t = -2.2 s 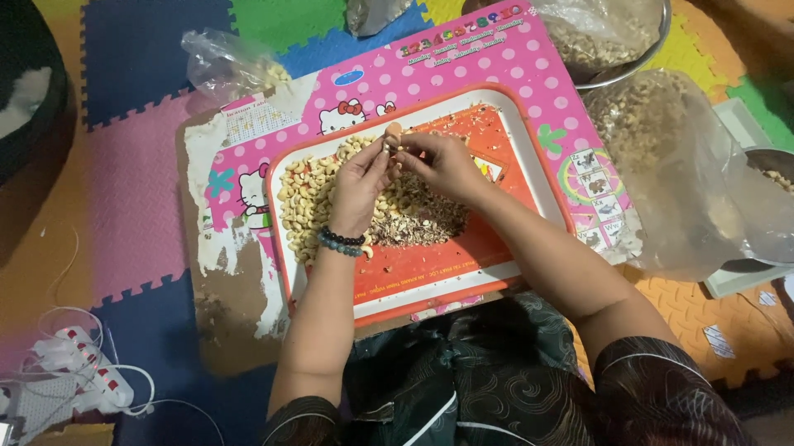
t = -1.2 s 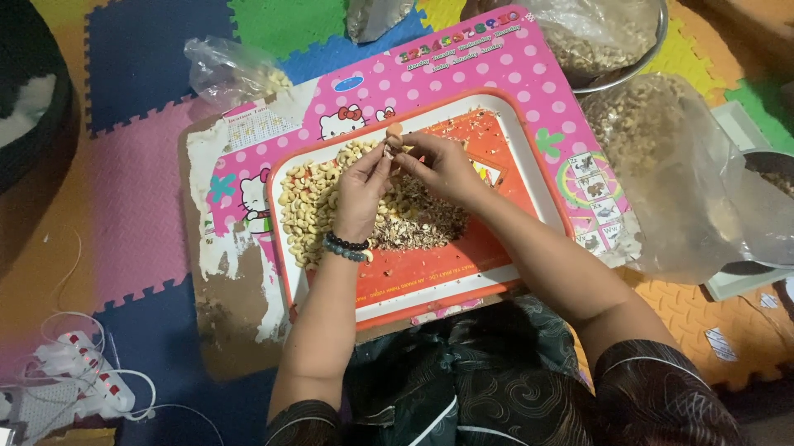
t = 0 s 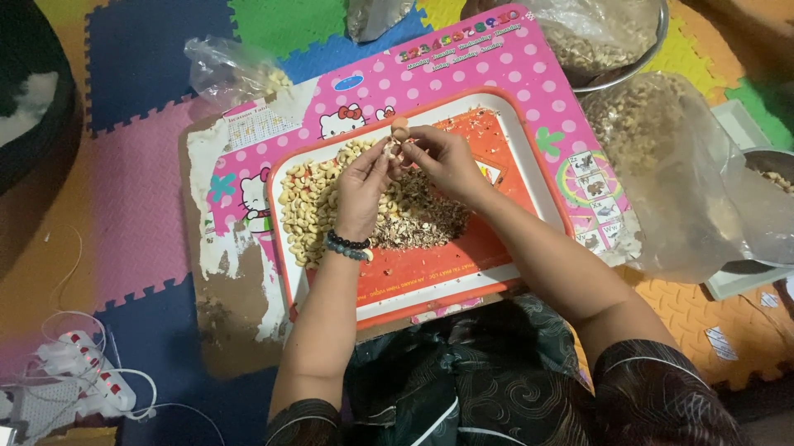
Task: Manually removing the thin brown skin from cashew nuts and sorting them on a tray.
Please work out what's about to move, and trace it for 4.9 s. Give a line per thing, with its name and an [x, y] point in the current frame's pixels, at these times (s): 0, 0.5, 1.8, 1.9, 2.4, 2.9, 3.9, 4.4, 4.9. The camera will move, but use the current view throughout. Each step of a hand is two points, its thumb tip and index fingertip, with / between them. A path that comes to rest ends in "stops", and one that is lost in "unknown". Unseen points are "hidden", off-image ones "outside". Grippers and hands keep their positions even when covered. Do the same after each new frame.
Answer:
right hand: [404, 144]/[398, 136] [400, 153]/[394, 139] [401, 157]/[400, 155] [401, 156]/[400, 156] [397, 159]/[393, 144] [401, 152]/[397, 148] [411, 157]/[397, 142] [408, 156]/[398, 145] [400, 160]/[392, 144]

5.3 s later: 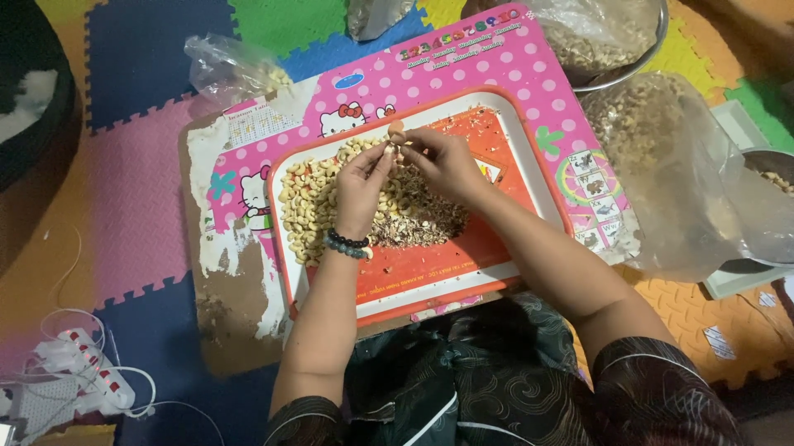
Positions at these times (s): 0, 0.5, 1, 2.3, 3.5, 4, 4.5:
left hand: [390, 155]/[387, 145] [383, 152]/[385, 143] [379, 150]/[375, 132] [380, 152]/[384, 141] [379, 152]/[388, 143] [376, 149]/[385, 140] [383, 150]/[376, 139]

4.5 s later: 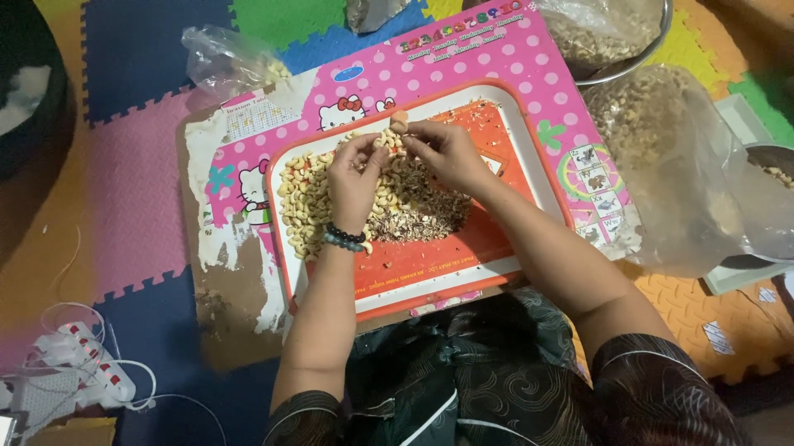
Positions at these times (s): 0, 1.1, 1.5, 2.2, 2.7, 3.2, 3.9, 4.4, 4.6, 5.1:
small dark-handled peeling knife: [419, 140] [458, 141] [453, 141] [429, 145] [412, 147] stops
pale cashew nut: hidden hidden hidden [379, 143] [395, 142] stops
right hand: [404, 143]/[396, 133] [422, 144]/[413, 114] [420, 142]/[402, 111] [407, 139]/[401, 113] [396, 151]/[390, 129] [395, 153]/[389, 132] [398, 152]/[393, 132] [398, 154]/[393, 129] [400, 154]/[394, 132] [399, 155]/[395, 141]

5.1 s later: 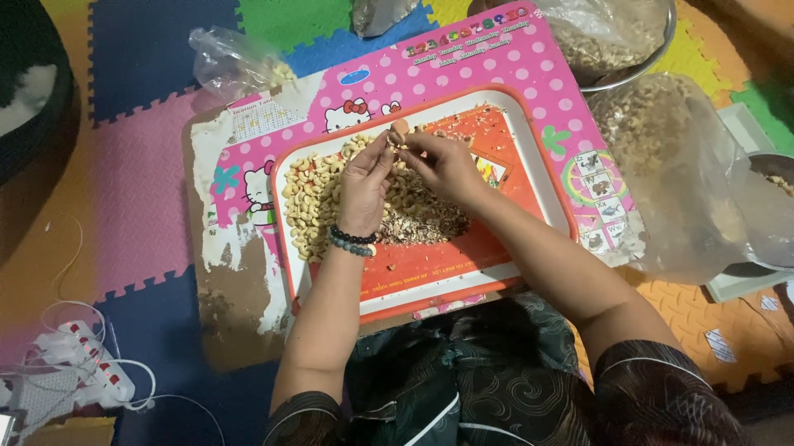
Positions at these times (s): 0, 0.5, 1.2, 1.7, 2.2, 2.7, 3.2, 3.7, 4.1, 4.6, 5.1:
left hand: [388, 153]/[383, 134] [387, 149]/[384, 129] [388, 152]/[382, 133] [395, 152]/[383, 133] [395, 153]/[383, 136] [397, 151]/[385, 137] [386, 151]/[382, 138] [384, 151]/[380, 137] [384, 148]/[383, 134] [373, 141]/[380, 133] [378, 146]/[382, 139]

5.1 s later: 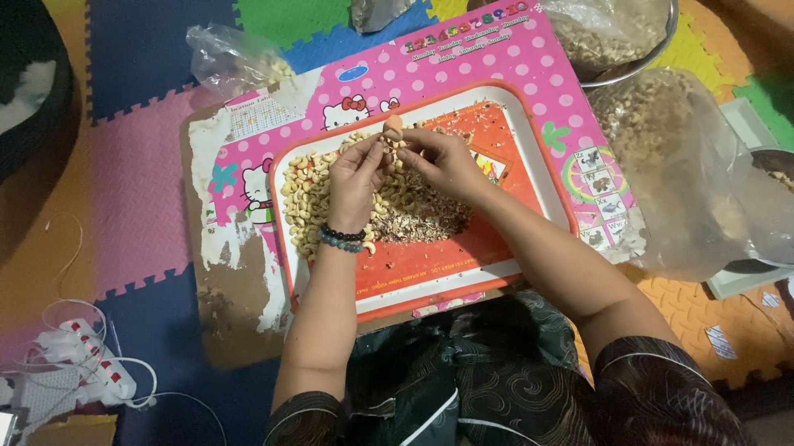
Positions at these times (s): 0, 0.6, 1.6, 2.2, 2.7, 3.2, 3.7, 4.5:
left hand: [378, 145]/[381, 137] [381, 149]/[386, 144] [382, 149]/[385, 150] [383, 152]/[387, 149] [374, 143]/[376, 128] [380, 146]/[382, 134] [388, 147]/[382, 134] [393, 151]/[387, 143]

